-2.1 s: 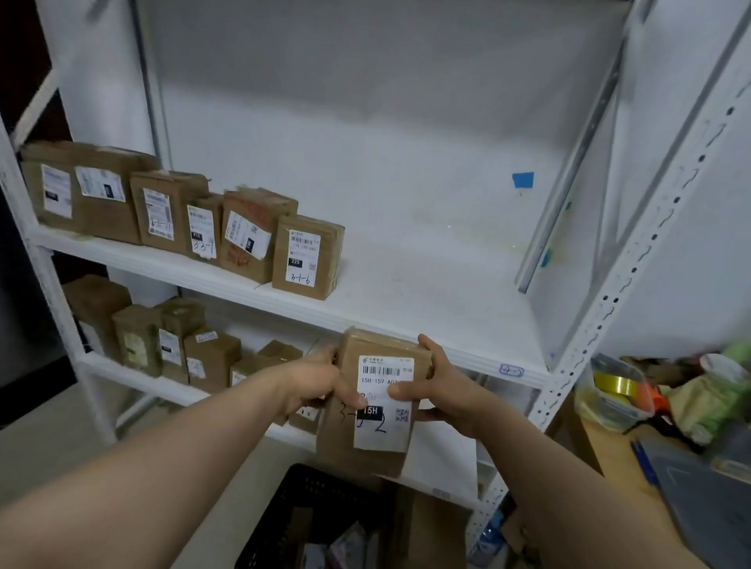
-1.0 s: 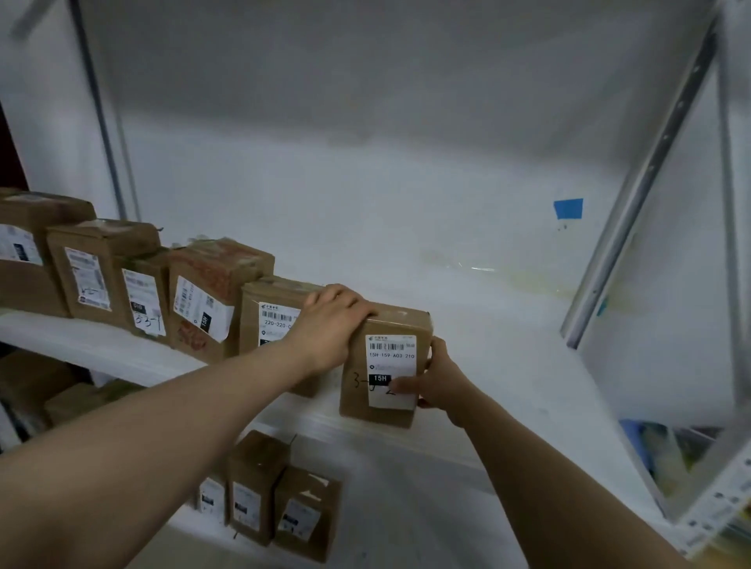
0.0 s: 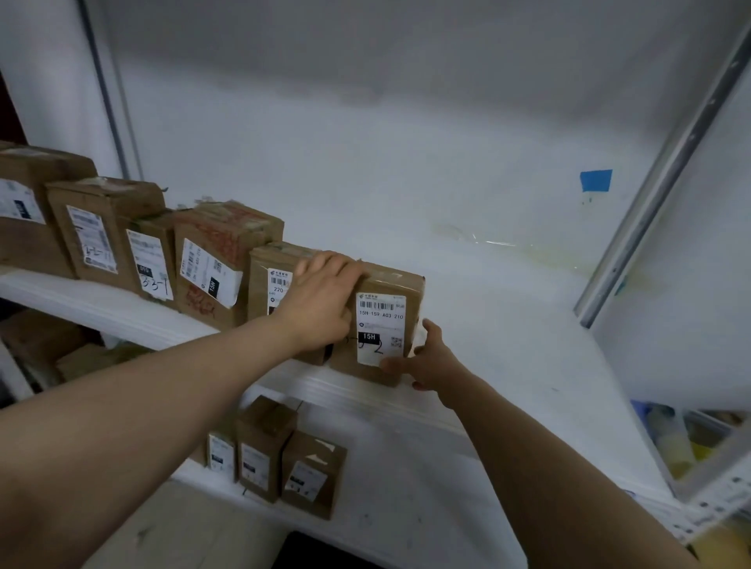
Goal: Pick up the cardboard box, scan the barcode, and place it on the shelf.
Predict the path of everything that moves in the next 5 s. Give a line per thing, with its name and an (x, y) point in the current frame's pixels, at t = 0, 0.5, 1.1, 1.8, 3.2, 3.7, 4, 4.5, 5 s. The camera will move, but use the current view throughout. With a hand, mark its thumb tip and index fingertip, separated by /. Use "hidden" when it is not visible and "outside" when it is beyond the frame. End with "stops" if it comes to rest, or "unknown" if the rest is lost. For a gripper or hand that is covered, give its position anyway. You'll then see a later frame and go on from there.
left hand: (343, 309)/(366, 266) (341, 322)/(358, 278) (301, 345)/(317, 322) (249, 516)/(259, 504) outside outside outside outside/(265, 561) outside
right hand: (379, 363)/(424, 322) (393, 373)/(420, 329) (379, 373)/(420, 343) (317, 507)/(321, 507) outside outside outside outside/(308, 542) outside

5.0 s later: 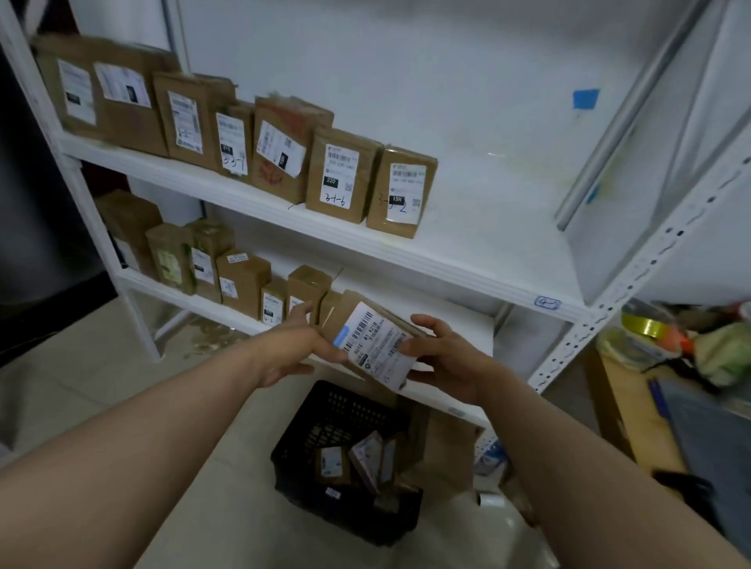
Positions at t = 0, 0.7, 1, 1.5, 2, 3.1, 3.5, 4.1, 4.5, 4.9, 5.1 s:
small cardboard box with blue-marked label: (373, 343) (534, 404) (578, 379) (674, 407) (697, 426) (690, 450) (720, 460) (699, 472) (660, 471) (617, 447) (614, 444)
black barcode scanner: (689, 490) (689, 490) (689, 490) (689, 490) (689, 490) (730, 512) outside (720, 514) (705, 511) (744, 510) (738, 503)
left hand: (345, 363)/(320, 304) (491, 415)/(492, 369) (552, 405)/(522, 359) (627, 421)/(602, 380) (663, 439)/(624, 399) (664, 450)/(653, 446) (718, 476)/(681, 453) (670, 459)/(648, 449) (644, 461)/(609, 445) (609, 440)/(568, 421) (606, 439)/(567, 421)
right hand: (399, 354)/(406, 323) (529, 326)/(508, 334) (581, 351)/(563, 327) (673, 382)/(652, 352) (698, 401)/(675, 374) (709, 495)/(718, 503) (700, 475)/(669, 444) (719, 526)/(722, 522) (701, 532)/(689, 507) (707, 514)/(692, 497) (700, 506)/(684, 491)

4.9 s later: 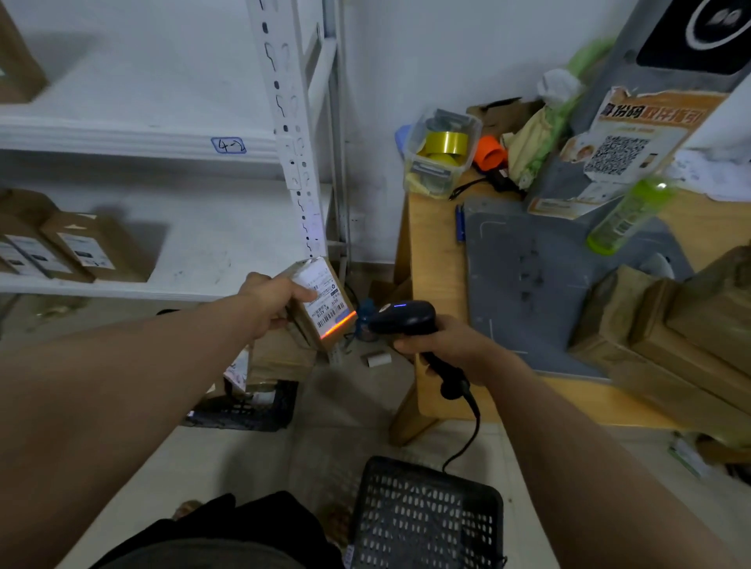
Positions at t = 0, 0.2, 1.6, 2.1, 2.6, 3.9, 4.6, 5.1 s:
small cardboard box with blue-marked label: (320, 303) (317, 301) (353, 306) (322, 300) outside hidden hidden hidden
black barcode scanner: (417, 333) (407, 329) (450, 331) (454, 350) stops
left hand: (318, 296)/(293, 288) (315, 297)/(291, 288) (343, 301)/(333, 295) (315, 297)/(312, 294) (65, 209)/(102, 196) unknown
right hand: (395, 347)/(393, 332) (385, 342)/(383, 328) (446, 341)/(455, 330) (382, 284)/(400, 291) (104, 178)/(157, 137) unknown

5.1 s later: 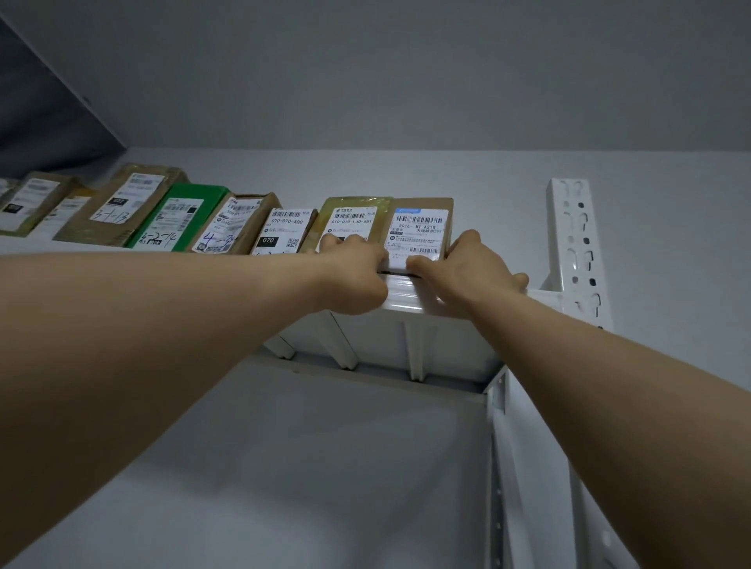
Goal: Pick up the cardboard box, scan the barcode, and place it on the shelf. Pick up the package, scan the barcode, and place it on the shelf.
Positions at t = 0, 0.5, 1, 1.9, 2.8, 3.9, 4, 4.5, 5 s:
small cardboard box with blue-marked label: (418, 236) (421, 238) (392, 230) hidden hidden hidden hidden hidden hidden
left hand: (363, 286)/(390, 270) (370, 295)/(387, 257) (292, 436)/(329, 394) unknown
right hand: (413, 255)/(451, 252) (431, 263)/(452, 254) (372, 419)/(382, 410) unknown

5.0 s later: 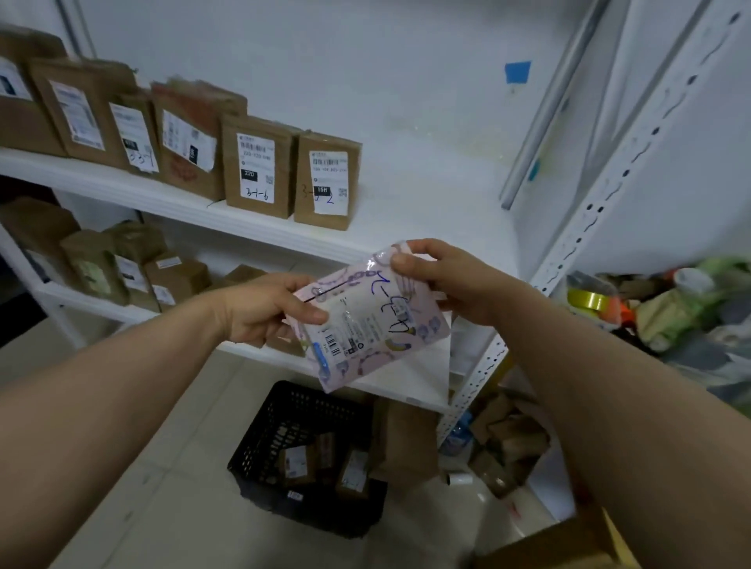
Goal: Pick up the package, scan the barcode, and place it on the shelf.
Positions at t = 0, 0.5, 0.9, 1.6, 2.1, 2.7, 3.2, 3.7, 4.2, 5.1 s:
black barcode scanner: (627, 478) (627, 478) (627, 478) (629, 486) (606, 473) (596, 450) (590, 444) (614, 460) (615, 460) (632, 465)
pink patterned package: (368, 317) (438, 311) (499, 327) (538, 402) (544, 423) (473, 393) (471, 389) (498, 404) (506, 405) (411, 365)
left hand: (326, 330)/(337, 308) (444, 316)/(436, 315) (535, 341)/(515, 331) (569, 412)/(561, 406) (590, 435)/(571, 428) (523, 410)/(514, 402) (532, 408)/(508, 396) (544, 418)/(535, 411) (557, 414)/(545, 408) (434, 375)/(438, 373)
right hand: (388, 264)/(394, 261) (495, 277)/(484, 261) (568, 294)/(559, 285) (634, 447)/(648, 443) (635, 492)/(637, 482) (610, 460)/(604, 452) (599, 453)/(589, 452) (615, 466)/(618, 455) (627, 475)/(639, 467) (463, 383)/(465, 398)

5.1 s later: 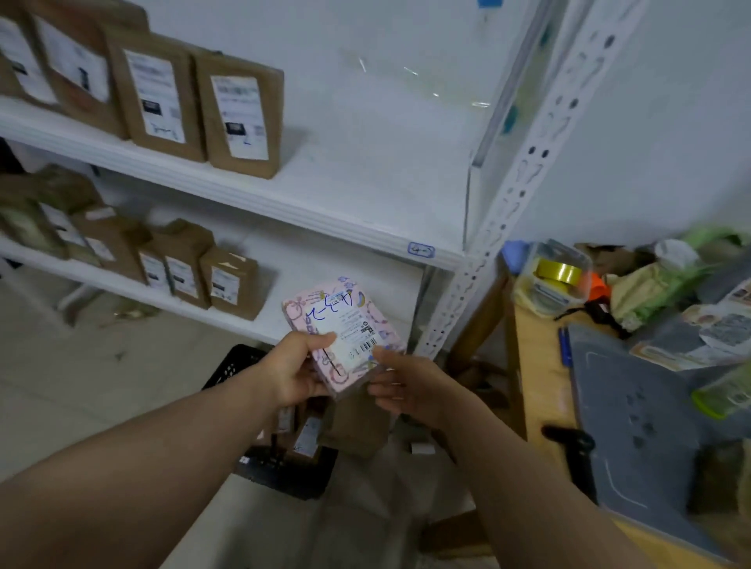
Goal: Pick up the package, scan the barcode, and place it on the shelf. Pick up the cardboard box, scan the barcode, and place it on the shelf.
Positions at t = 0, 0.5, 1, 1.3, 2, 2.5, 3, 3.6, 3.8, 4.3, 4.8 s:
pink patterned package: (344, 333) (303, 348) (303, 326) (296, 318) (285, 319) (279, 309) (304, 309) stops
small narrow cardboard box: (285, 420) (285, 420) (285, 420) (285, 420) (285, 420) (285, 420) (285, 420) (285, 420) (284, 423) (283, 415) (220, 359)
left hand: (337, 343)/(345, 342) (193, 351)/(196, 359) (196, 331)/(189, 328) (204, 336)/(198, 330) (200, 341)/(198, 336) (190, 353)/(186, 357) (160, 416)/(161, 419) (228, 413)/(232, 409) (233, 416)/(237, 411) (229, 416)/(232, 416) (187, 346)/(205, 365)
right hand: (369, 354)/(373, 371) (266, 335)/(299, 319) (278, 294)/(296, 280) (271, 288)/(284, 274) (260, 294)/(274, 274) (247, 294)/(251, 288) (247, 374)/(251, 372) (266, 400)/(285, 397) (269, 401)/(286, 395) (275, 388)/(298, 385) (234, 349)/(234, 355)

